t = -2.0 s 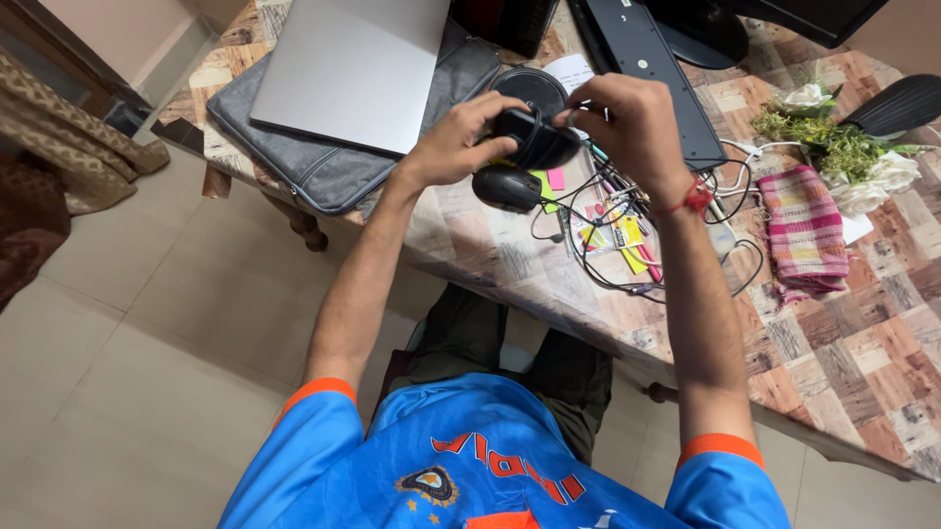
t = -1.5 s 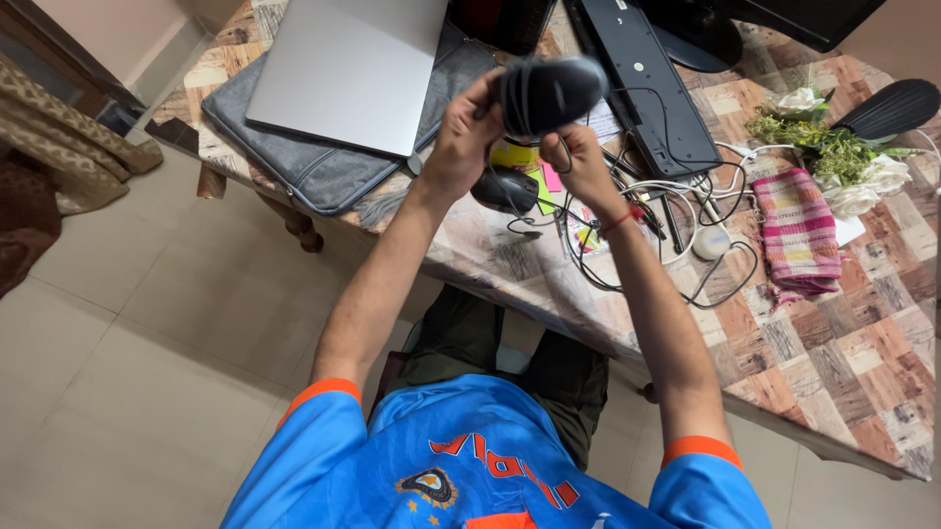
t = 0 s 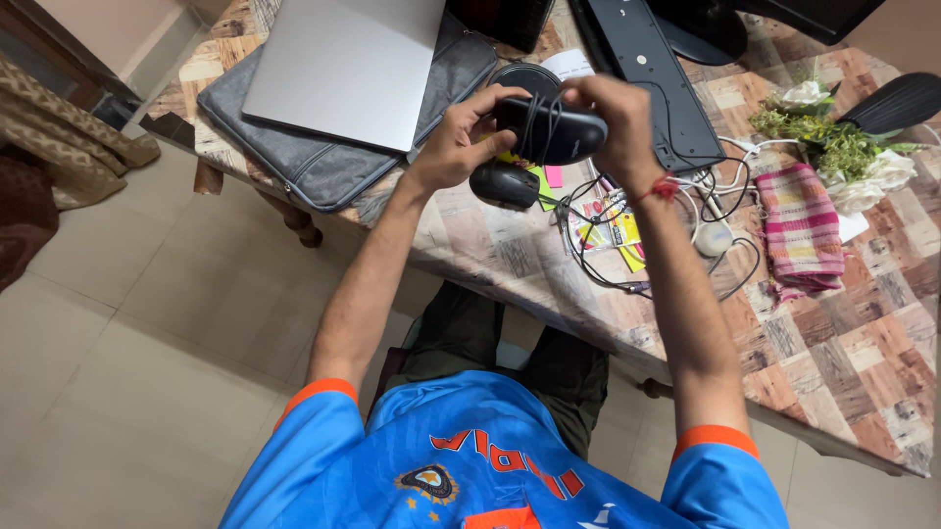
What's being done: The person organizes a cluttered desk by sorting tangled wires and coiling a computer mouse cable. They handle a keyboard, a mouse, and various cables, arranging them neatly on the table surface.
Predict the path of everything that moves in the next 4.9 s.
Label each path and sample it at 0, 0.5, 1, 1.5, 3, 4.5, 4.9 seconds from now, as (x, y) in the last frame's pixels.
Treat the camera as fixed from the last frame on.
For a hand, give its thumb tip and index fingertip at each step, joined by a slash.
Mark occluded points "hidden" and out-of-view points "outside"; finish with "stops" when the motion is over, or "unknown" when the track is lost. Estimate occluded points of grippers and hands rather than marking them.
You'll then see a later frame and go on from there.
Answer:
black mouse with cable wound around it: (550, 131) (482, 32) (506, 70) (544, 137) (529, 136) (551, 94) (559, 103)
left hand: (519, 142)/(532, 102) (462, 69)/(453, 33) (497, 91)/(479, 57) (521, 146)/(533, 113) (517, 145)/(520, 112) (545, 143)/(517, 81) (541, 151)/(526, 93)
right hand: (566, 98)/(562, 90) (516, 165)/(494, 147) (542, 121)/(533, 120) (567, 116)/(581, 109) (548, 118)/(558, 113) (553, 120)/(598, 67) (566, 118)/(604, 68)

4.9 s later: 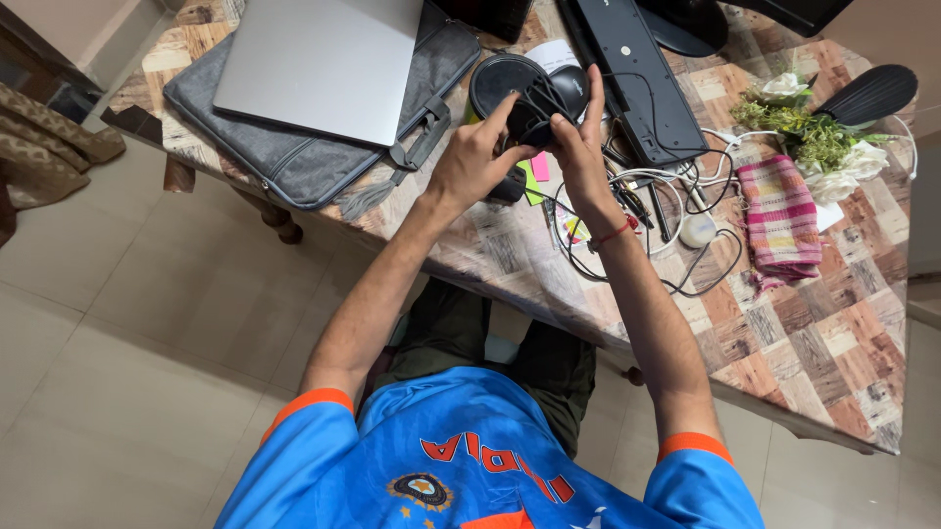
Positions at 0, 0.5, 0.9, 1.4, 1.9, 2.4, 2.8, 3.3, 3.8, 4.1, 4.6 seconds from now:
black mouse with cable wound around it: (548, 103) (541, 106) (537, 113) (533, 130) (513, 137) (511, 136) (506, 138) (507, 141) (507, 128) (512, 118) (529, 123)
left hand: (530, 152)/(515, 92) (506, 147)/(502, 98) (503, 155)/(500, 110) (508, 216)/(504, 82) (524, 208)/(517, 86) (523, 186)/(512, 92) (508, 203)/(507, 87) (507, 206)/(507, 90) (518, 191)/(495, 77) (529, 171)/(492, 73) (525, 185)/(508, 77)
right hand: (556, 119)/(593, 67) (543, 119)/(586, 68) (543, 124)/(576, 72) (544, 139)/(551, 78) (521, 149)/(528, 90) (499, 211)/(531, 91) (506, 198)/(527, 89) (507, 202)/(527, 93) (523, 173)/(528, 95) (510, 158)/(529, 90) (522, 158)/(536, 101)

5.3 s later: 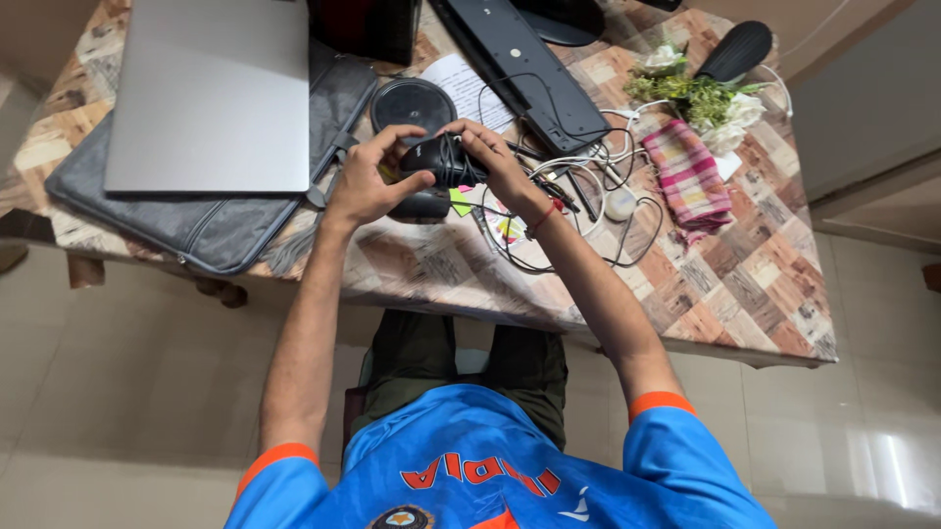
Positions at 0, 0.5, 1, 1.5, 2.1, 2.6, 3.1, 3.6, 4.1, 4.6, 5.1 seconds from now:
black mouse with cable wound around it: (444, 159) (547, 139) (717, 100) (698, 138) (686, 143) stops
black keyboard: (513, 60) (513, 60) (513, 60) (513, 60) (513, 60) (513, 60) (513, 60) (520, 58) (536, 62) (552, 68) (519, 61)
tangle of black and white cables: (573, 191) (573, 191) (573, 191) (573, 191) (573, 191) (578, 184) (578, 177) (626, 177) stops
left hand: (435, 179)/(421, 134) (490, 175)/(480, 122) (572, 171)/(561, 118) (588, 185)/(577, 128) (556, 194)/(548, 138) (538, 171)/(520, 96) (515, 188)/(515, 175) (530, 180)/(522, 157) (534, 151)/(524, 131) (539, 117)/(511, 97) (550, 100)/(534, 89)
right hand: (463, 133)/(441, 138) (552, 124)/(530, 109) (710, 97)/(688, 97) (665, 136)/(688, 129) (645, 131)/(644, 131) (578, 148)/(577, 160) (598, 110)/(595, 110) (566, 130)/(603, 111) (582, 111)/(612, 107) (611, 94)/(627, 94) (572, 172)/(575, 154)

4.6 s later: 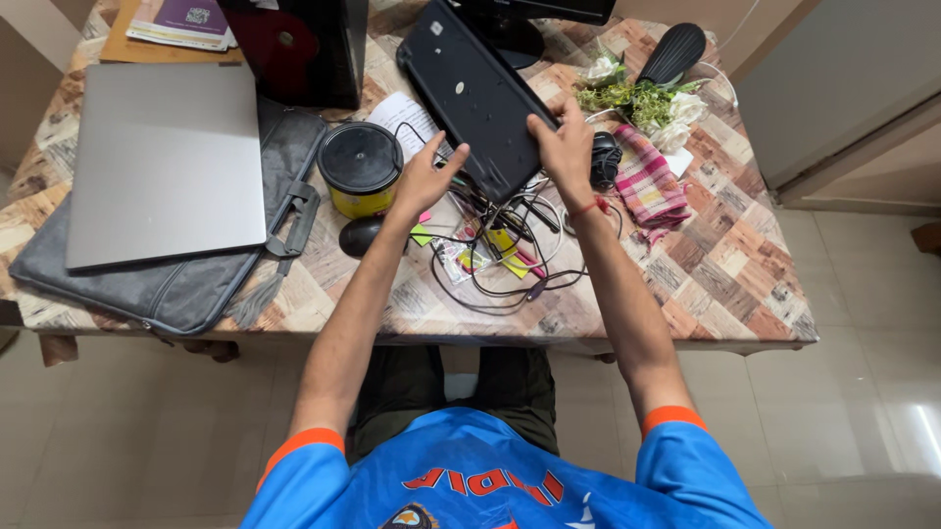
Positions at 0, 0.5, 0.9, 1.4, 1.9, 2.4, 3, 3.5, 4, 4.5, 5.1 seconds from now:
plain black wired mouse: (363, 235) (363, 235) (363, 235) (363, 235) (363, 235) (363, 235) (438, 240) (438, 239) (471, 226) (473, 226) (515, 200)
black keyboard: (478, 100) (439, 100) (466, 117) (473, 107) (461, 105) (460, 96) (393, 67) (394, 80) (406, 102) (375, 112) (369, 109)
tangle of black and white cables: (503, 228) (503, 228) (503, 228) (503, 228) (503, 228) (517, 208) (525, 197) (523, 197) (545, 199) (546, 198) (568, 178)
left hand: (466, 149)/(441, 133) (468, 133)/(454, 124) (467, 155)/(457, 130) (482, 163)/(455, 113) (459, 139)/(456, 130) (470, 119)/(463, 113) (443, 102)/(413, 83) (453, 107)/(424, 92) (438, 125)/(416, 112) (402, 134)/(379, 118) (399, 128)/(382, 114)
right hand: (531, 118)/(547, 116) (497, 199)/(496, 182) (540, 183)/(541, 169) (592, 177)/(566, 149) (600, 172)/(587, 133) (558, 168)/(545, 157) (548, 155)/(535, 144) (525, 190)/(521, 186) (593, 119)/(588, 116) (533, 193)/(549, 181) (506, 217)/(525, 179)

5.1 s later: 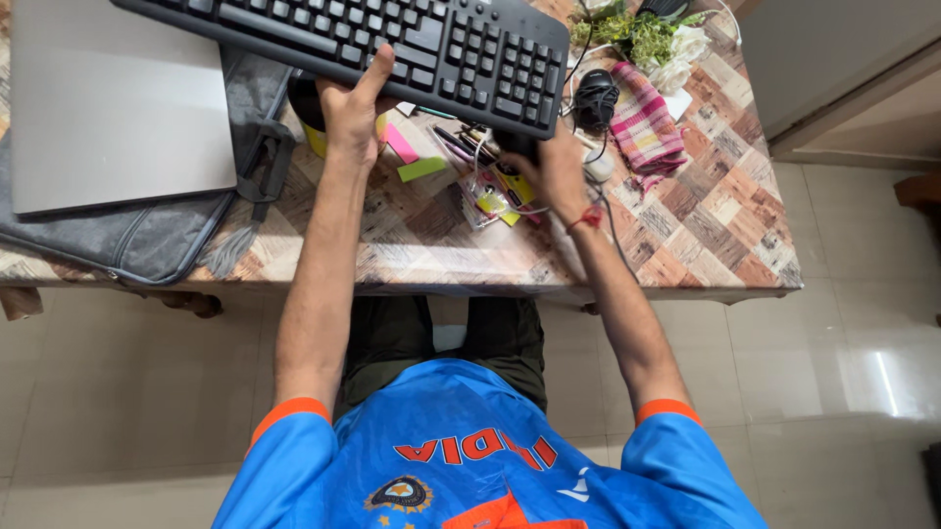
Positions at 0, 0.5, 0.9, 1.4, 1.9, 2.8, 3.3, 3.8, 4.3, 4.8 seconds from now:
plain black wired mouse: (516, 144) (598, 132) (655, 124) stops
black keyboard: (353, 32) (465, 62) (474, 77) (489, 98) (486, 109) (478, 106) (468, 113) (469, 103) (433, 63) (431, 72)
tangle of black and white cables: (576, 129) (576, 129) (576, 129) (576, 129) (576, 129) (576, 129) (576, 129) (576, 129) (576, 129) (557, 96)
left hand: (388, 55)/(367, 38) (491, 97)/(479, 83) (495, 107)/(485, 97) (489, 129)/(484, 132) (415, 123)/(358, 85) (349, 141)/(268, 75) (452, 158)/(415, 99) (523, 230)/(511, 147) (432, 187)/(463, 131) (416, 183)/(452, 144)
right hand: (505, 162)/(527, 121) (626, 141)/(657, 108) (642, 125)/(630, 118) (629, 133)/(625, 123) (580, 155)/(592, 161) (446, 187)/(470, 130) (519, 161)/(559, 131) (549, 155)/(535, 152) (527, 153)/(537, 138) (563, 136)/(587, 119)

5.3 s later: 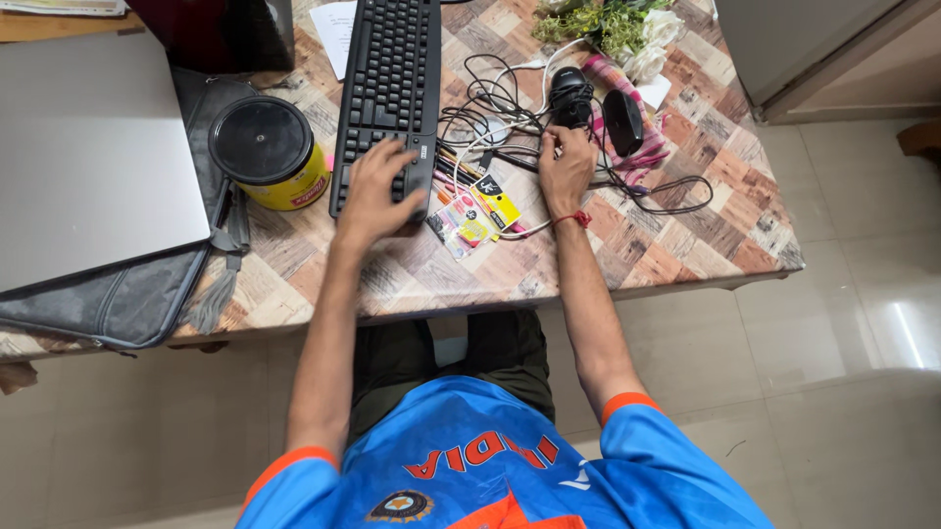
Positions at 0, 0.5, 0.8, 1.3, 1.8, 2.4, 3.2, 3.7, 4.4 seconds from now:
plain black wired mouse: (622, 122) (622, 122) (622, 122) (622, 122) (622, 122) (615, 117) (613, 126) (604, 133) (631, 125)
tangle of black and white cables: (497, 125) (514, 96) (511, 83) (510, 74) (537, 68) (526, 77) (535, 68) (521, 90) (502, 97)
left hand: (420, 198)/(416, 153) (485, 110)/(474, 90) (465, 92)/(468, 99) (466, 99)/(462, 91) (500, 113)/(483, 90) (434, 75)/(413, 81) (450, 81)/(446, 57) (404, 67)/(405, 43) (433, 84)/(439, 99)
right hand: (547, 136)/(551, 129) (559, 130)/(567, 122) (544, 126)/(560, 107) (539, 123)/(542, 120) (522, 132)/(526, 122) (532, 122)/(536, 119) (532, 118)/(540, 123) (565, 113)/(553, 124) (662, 81)/(655, 83)

